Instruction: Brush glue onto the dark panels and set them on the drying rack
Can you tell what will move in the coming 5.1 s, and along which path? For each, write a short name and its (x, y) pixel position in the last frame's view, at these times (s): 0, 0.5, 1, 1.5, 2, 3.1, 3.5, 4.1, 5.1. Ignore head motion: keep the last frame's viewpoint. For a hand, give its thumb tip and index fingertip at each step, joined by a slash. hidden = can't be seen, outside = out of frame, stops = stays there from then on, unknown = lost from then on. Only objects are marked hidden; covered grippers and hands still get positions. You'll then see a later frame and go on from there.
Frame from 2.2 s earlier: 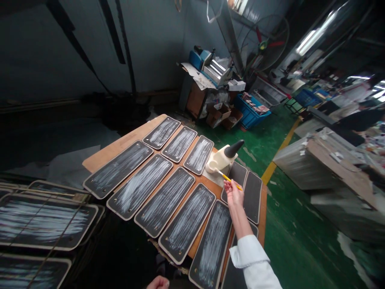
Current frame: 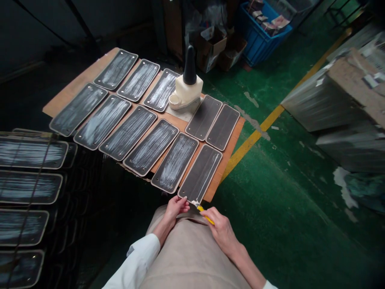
yellow-handled glue brush: (202, 210) (216, 164) (199, 193) (198, 177) (199, 174) (210, 200) (239, 143) (248, 107) (245, 109)
right hand: (207, 216)/(201, 212) (215, 169)/(211, 165) (204, 200)/(199, 195) (199, 185)/(195, 182) (200, 184)/(196, 181) (214, 208)/(208, 205) (243, 147)/(240, 145) (249, 108)/(246, 106) (246, 111)/(243, 110)

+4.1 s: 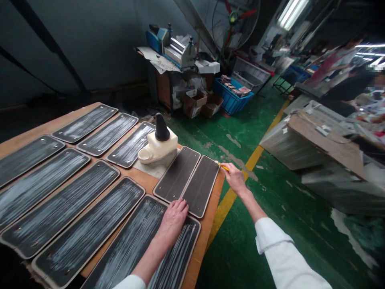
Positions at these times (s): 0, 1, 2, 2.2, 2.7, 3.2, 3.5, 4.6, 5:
yellow-handled glue brush: (223, 166) (219, 169) (211, 163) (200, 182) (198, 193) (201, 160) (192, 162) (176, 182) (185, 157)
left hand: (186, 212)/(190, 206) (187, 210)/(190, 205) (182, 209)/(185, 204) (182, 210)/(185, 205) (181, 210)/(185, 205) (172, 202)/(177, 196) (167, 197)/(171, 192) (160, 195)/(163, 190) (159, 196)/(162, 191)
right hand: (223, 168)/(220, 165) (220, 173)/(217, 170) (211, 166)/(208, 164) (202, 187)/(198, 184) (201, 199)/(196, 197) (203, 163)/(200, 161) (193, 165)/(190, 163) (178, 186)/(174, 184) (187, 161)/(184, 159)

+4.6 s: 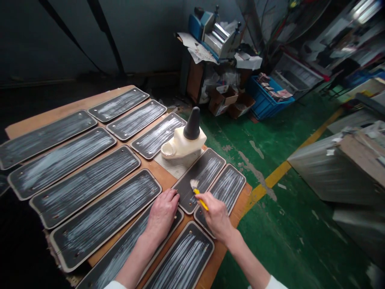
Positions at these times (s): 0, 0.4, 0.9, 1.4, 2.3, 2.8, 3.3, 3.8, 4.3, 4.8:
yellow-handled glue brush: (199, 194) (215, 168) (192, 193) (213, 166) (221, 177) (227, 284) hidden hidden hidden hidden
left hand: (177, 202)/(180, 196) (176, 203)/(180, 197) (175, 203)/(179, 197) (174, 204)/(177, 199) (173, 206)/(178, 200) (170, 228)/(176, 222) unknown
right hand: (201, 201)/(196, 197) (217, 173)/(213, 169) (195, 198)/(190, 194) (218, 165)/(217, 164) (220, 184)/(217, 180) outside/(243, 284) unknown

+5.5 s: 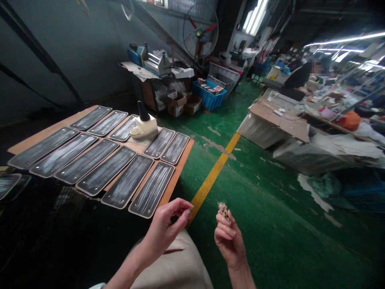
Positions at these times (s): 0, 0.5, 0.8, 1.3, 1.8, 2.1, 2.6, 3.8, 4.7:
left hand: (190, 212)/(192, 210) (204, 212)/(202, 219) (202, 209)/(214, 203) (214, 211)/(219, 209) (210, 206)/(208, 213) (206, 204)/(213, 201) (217, 210)/(219, 208) (209, 203)/(214, 202) (219, 212)/(221, 212)

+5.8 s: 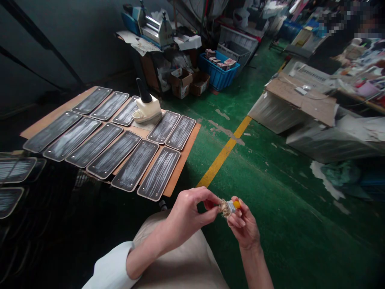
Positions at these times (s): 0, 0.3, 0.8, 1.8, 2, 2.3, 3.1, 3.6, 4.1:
yellow-handled glue brush: (232, 206) (231, 207) (228, 207) (223, 205) (227, 205) (242, 208) (242, 217) (233, 213) (231, 211)
left hand: (220, 208)/(223, 207) (220, 211)/(223, 209) (213, 211)/(214, 210) (208, 206)/(210, 208) (203, 199)/(206, 200) (204, 191)/(208, 190) (233, 213)/(235, 213) (229, 212)/(229, 213) (222, 209)/(222, 211)
right hand: (239, 202)/(235, 199) (235, 202)/(232, 201) (230, 202)/(227, 201) (227, 200)/(223, 200) (230, 201)/(230, 203) (240, 205)/(244, 210) (239, 206)/(240, 210) (234, 204)/(233, 206) (234, 204)/(231, 205)

